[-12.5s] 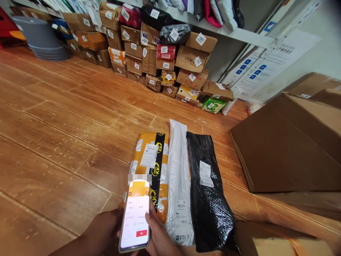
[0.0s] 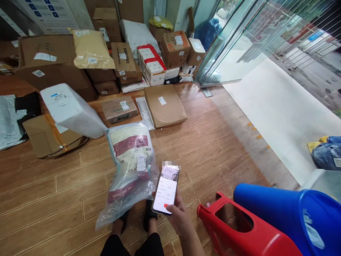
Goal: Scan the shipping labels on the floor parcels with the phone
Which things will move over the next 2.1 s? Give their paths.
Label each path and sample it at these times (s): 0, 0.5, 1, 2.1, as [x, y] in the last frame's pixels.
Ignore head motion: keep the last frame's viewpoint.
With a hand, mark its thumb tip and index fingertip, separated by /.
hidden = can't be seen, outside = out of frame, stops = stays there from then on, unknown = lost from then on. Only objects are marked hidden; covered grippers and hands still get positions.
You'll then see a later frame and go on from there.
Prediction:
smartphone with lit screen: [166, 190] [165, 190] [194, 237] hidden
right hand: [166, 206]/[170, 178] [166, 208]/[169, 178] outside/[191, 205] unknown

